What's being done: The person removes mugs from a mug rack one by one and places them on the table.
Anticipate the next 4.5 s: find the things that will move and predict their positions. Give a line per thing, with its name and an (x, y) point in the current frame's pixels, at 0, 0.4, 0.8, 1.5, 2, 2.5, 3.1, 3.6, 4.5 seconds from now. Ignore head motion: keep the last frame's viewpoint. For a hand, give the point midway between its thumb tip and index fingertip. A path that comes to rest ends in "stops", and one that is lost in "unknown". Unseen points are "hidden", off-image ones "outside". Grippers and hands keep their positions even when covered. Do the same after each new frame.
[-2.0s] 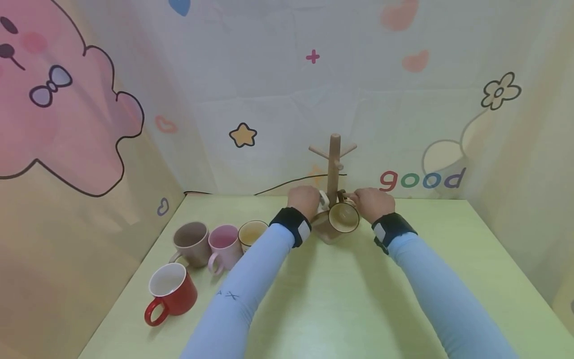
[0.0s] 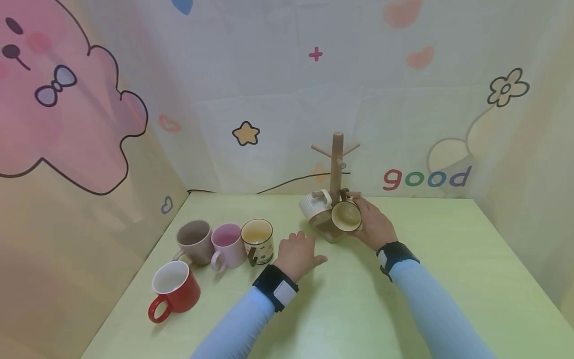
cream patterned mug with brown handle: (346, 214) (346, 214) (345, 214) (360, 213) (361, 230) (353, 249) (342, 281) (341, 290) (345, 286)
left hand: (320, 247) (319, 249) (318, 250) (314, 252) (313, 253) (315, 249) (322, 256) (324, 275) (328, 276)
right hand: (350, 215) (348, 215) (347, 214) (359, 214) (360, 225) (353, 240) (343, 269) (342, 279) (349, 269)

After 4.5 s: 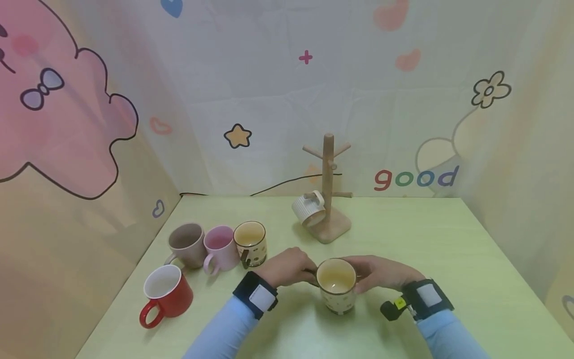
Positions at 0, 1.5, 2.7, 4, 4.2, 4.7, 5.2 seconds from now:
cream patterned mug with brown handle: (337, 285) (279, 258) (207, 281) (202, 280) stops
left hand: (321, 276) (271, 265) (207, 287) (242, 262) (255, 255) (279, 239) (295, 227)
right hand: (341, 269) (358, 271) (357, 271) (356, 271) (356, 271) (356, 266) (353, 257)

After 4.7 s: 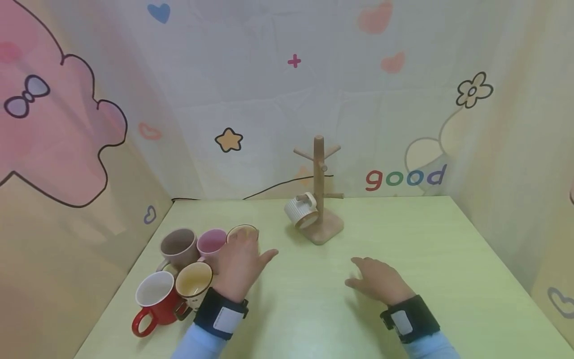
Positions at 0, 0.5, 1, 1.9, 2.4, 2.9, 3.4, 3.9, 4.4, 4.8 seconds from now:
white ribbed mug: (301, 210) (301, 210) (301, 210) (308, 207) (311, 207) (320, 214) (327, 221) (325, 222) (319, 221) (317, 220)
left hand: (272, 241) (289, 228) (295, 214) (305, 201) (304, 202) (314, 205) (322, 207) (323, 209) (317, 208) (306, 202)
right hand: (349, 266) (346, 257) (342, 234) (339, 200) (340, 195) (342, 188) (343, 186) (343, 186) (343, 190) (338, 194)

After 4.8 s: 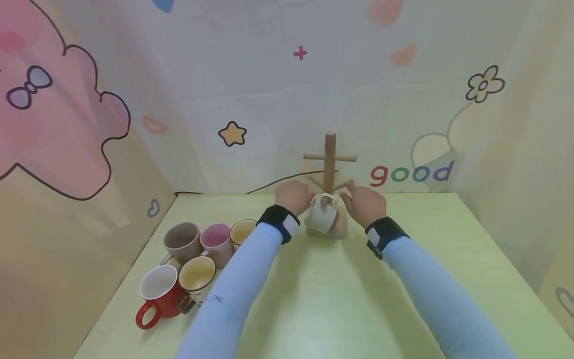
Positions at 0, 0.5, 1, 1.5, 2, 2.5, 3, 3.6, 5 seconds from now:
white ribbed mug: (321, 216) (318, 217) (319, 217) (319, 217) (323, 214) (329, 213) (335, 211) stops
left hand: (310, 198) (311, 186) (315, 181) (315, 182) (309, 188) (309, 192) (311, 196) (304, 203) (306, 228)
right hand: (343, 190) (325, 203) (324, 205) (328, 205) (336, 203) (341, 201) (346, 197) (356, 194) (340, 211)

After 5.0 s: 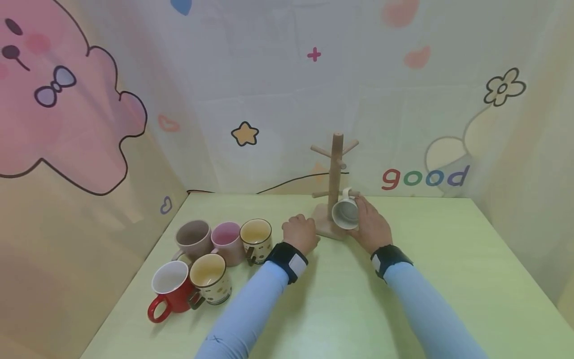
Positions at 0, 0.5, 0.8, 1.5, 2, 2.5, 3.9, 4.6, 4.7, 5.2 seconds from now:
white ribbed mug: (345, 212) (345, 213) (348, 212) (367, 214) (363, 227) (352, 250) (347, 268) (333, 252) (330, 251) (312, 254)
left hand: (316, 229) (315, 230) (316, 232) (319, 234) (322, 234) (332, 235) (330, 260) (319, 255) (317, 255) (302, 262)
right hand: (351, 213) (350, 214) (353, 214) (364, 216) (363, 226) (352, 244) (357, 253) (371, 245) (370, 248) (369, 256)

